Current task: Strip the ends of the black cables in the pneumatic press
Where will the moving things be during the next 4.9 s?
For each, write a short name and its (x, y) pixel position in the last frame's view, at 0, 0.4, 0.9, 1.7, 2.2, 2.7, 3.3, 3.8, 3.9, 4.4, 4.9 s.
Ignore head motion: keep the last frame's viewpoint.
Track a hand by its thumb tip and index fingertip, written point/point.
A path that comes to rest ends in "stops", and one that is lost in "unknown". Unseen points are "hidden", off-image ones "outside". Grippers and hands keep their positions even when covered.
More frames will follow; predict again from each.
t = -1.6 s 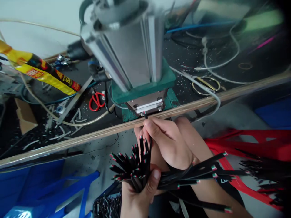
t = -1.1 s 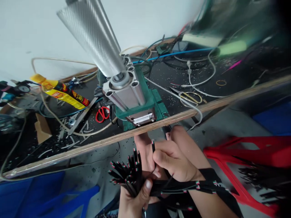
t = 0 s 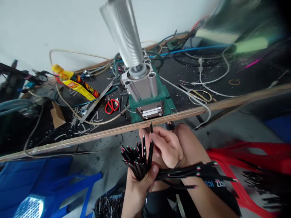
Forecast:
bundle of black cables: (141, 169) (145, 163) (146, 161) (144, 159) (143, 160) (142, 171) (139, 172) (145, 169) (146, 164) (146, 156) (146, 155)
left hand: (160, 163)/(157, 168) (162, 159)/(162, 168) (160, 160)/(157, 168) (159, 157)/(154, 176) unknown
right hand: (147, 133)/(155, 145) (148, 118)/(154, 132) (146, 114)/(152, 129) (146, 114)/(150, 129) (150, 119)/(154, 137) (170, 140)/(166, 159) (143, 167)/(146, 159) (151, 128)/(153, 142) (150, 123)/(153, 138) (148, 115)/(153, 130) (146, 115)/(152, 129)

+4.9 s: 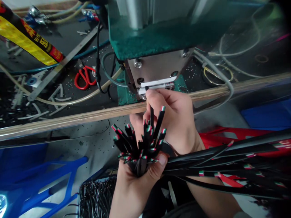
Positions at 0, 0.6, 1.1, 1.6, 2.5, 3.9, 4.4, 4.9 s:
bundle of black cables: (141, 159) (138, 161) (139, 161) hidden (136, 190) (141, 156) (140, 155) (139, 155)
left hand: (164, 153)/(158, 172) (161, 153)/(157, 162) (158, 158)/(153, 157) unknown
right hand: (144, 92)/(153, 117) (143, 95)/(154, 116) (147, 91)/(148, 119) (183, 144)/(173, 175) (151, 157)/(156, 164) (144, 89)/(151, 120) (144, 90)/(152, 118) (144, 89)/(153, 117)

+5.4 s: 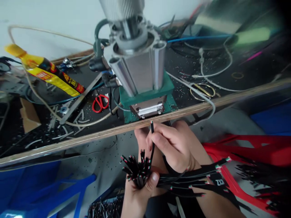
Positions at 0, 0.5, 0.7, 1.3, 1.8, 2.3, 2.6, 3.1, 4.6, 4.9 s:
bundle of black cables: (141, 176) (138, 181) (134, 183) (137, 180) (138, 193) (142, 185) (145, 171) (144, 165) (142, 166) (141, 174)
left hand: (156, 172)/(158, 171) (147, 176)/(148, 176) (148, 175)/(149, 179) (150, 177)/(145, 177) (158, 194)/(155, 191) (160, 179)/(158, 179) (162, 167)/(161, 171) (161, 162)/(158, 167) (158, 164)/(159, 167) (159, 169)/(160, 173)
right hand: (150, 134)/(151, 152) (190, 185)/(190, 193) (198, 200)/(193, 202) (137, 188)/(141, 177) (147, 187)/(150, 183) (145, 133)/(144, 146) (144, 118)/(149, 138) (142, 113)/(149, 133) (145, 115)/(149, 135) (158, 132)/(158, 153)

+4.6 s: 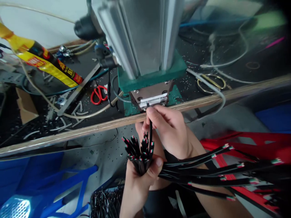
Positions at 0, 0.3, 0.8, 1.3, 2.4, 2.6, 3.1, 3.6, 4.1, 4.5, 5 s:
bundle of black cables: (142, 161) (141, 170) (144, 177) (144, 169) (145, 157) (143, 154) (140, 155) (140, 154) (139, 153) (141, 160) (144, 176)
left hand: (159, 159)/(160, 161) (161, 165)/(161, 168) (159, 168)/(157, 165) (165, 163)/(155, 168) (165, 154)/(164, 162) (163, 152)/(162, 159) (162, 151)/(157, 157) (162, 152)/(158, 156) (160, 152)/(159, 157) (161, 157)/(158, 161) (162, 170)/(157, 163)
right hand: (146, 106)/(150, 128) (161, 124)/(160, 148) (205, 189)/(205, 197) (151, 163)/(148, 159) (146, 109)/(155, 130) (145, 107)/(153, 128) (144, 103)/(152, 126) (144, 104)/(149, 125) (143, 104)/(147, 125) (149, 112)/(147, 135) (178, 139)/(173, 163)

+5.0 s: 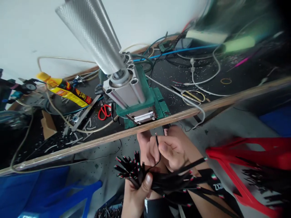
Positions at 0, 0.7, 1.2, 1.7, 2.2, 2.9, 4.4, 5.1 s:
bundle of black cables: (137, 176) (133, 175) (139, 165) (137, 155) (136, 155) (134, 156) (136, 175) (138, 178)
left hand: (152, 171)/(152, 169) (150, 168)/(143, 162) (155, 160)/(158, 166) (155, 152)/(155, 159) (152, 152)/(152, 157) (151, 153)/(151, 156) (152, 170)/(154, 177) (154, 175)/(157, 183)
right hand: (156, 145)/(157, 164) (137, 177)/(141, 172) (142, 130)/(142, 142) (137, 122)/(145, 137) (137, 119)/(143, 137) (137, 119)/(141, 137) unknown

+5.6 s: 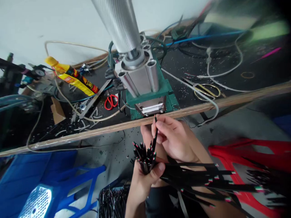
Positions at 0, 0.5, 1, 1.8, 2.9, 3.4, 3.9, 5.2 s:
bundle of black cables: (147, 163) (146, 155) (147, 151) (146, 151) (144, 161) (145, 162) (144, 159) (146, 145)
left hand: (162, 162)/(163, 164) (163, 154)/(164, 162) (163, 150)/(164, 160) (163, 150)/(162, 156) (156, 157)/(155, 153) (159, 156)/(158, 163) (160, 154)/(154, 151) (163, 146)/(162, 151)
right hand: (151, 122)/(152, 131) (146, 116)/(148, 131) (146, 111)/(150, 129) (146, 111)/(150, 127) (160, 138)/(160, 153) (184, 127)/(170, 156) (147, 150)/(148, 150) (143, 113)/(154, 128)

